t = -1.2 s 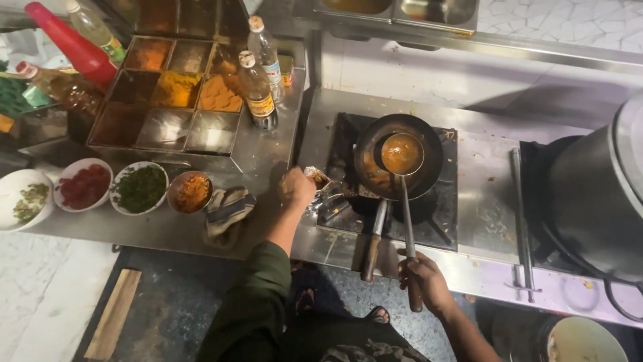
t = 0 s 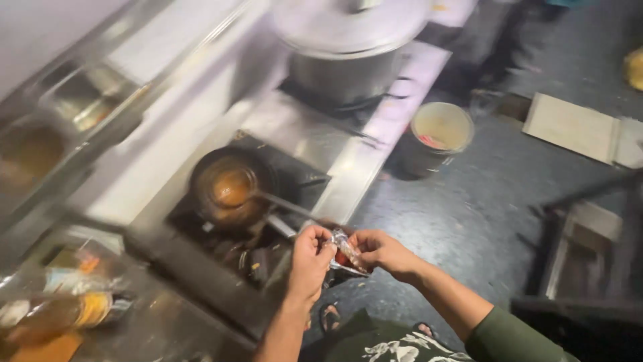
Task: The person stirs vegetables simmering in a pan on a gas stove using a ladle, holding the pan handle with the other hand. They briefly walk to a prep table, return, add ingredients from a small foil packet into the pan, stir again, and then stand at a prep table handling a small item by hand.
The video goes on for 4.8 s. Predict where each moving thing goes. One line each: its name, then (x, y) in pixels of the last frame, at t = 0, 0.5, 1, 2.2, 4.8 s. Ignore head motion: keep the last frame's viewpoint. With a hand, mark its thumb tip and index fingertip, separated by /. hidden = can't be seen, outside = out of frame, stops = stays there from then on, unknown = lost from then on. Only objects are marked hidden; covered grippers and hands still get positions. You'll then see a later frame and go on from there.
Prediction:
small silver foil packet: (345, 253) (612, 345) outside outside outside
left hand: (336, 247)/(333, 242) (582, 305)/(594, 307) outside outside outside
right hand: (358, 262)/(352, 255) outside outside outside outside

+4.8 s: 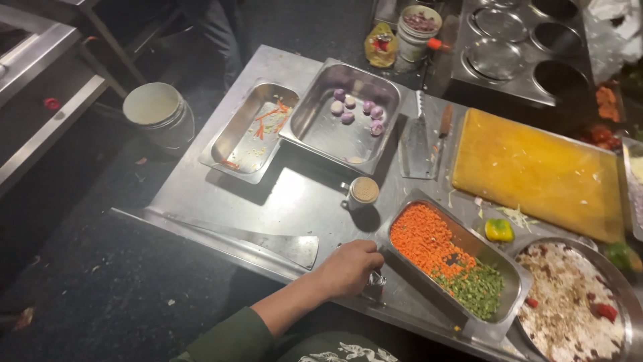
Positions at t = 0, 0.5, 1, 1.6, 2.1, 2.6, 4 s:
small silver foil packet: (374, 286) (376, 280) (400, 271) (388, 275) (394, 279) (389, 283) (386, 268)
left hand: (369, 270)/(374, 270) (374, 265)/(378, 264) (399, 256)/(400, 250) (388, 251)/(388, 250) (391, 260)/(389, 258) (393, 265)/(392, 261) (374, 265)/(393, 240)
right hand: (599, 286)/(601, 276) (584, 268)/(585, 261) (408, 257)/(408, 256) (413, 263)/(415, 264) outside (398, 271)/(397, 264) (401, 284)/(394, 274)

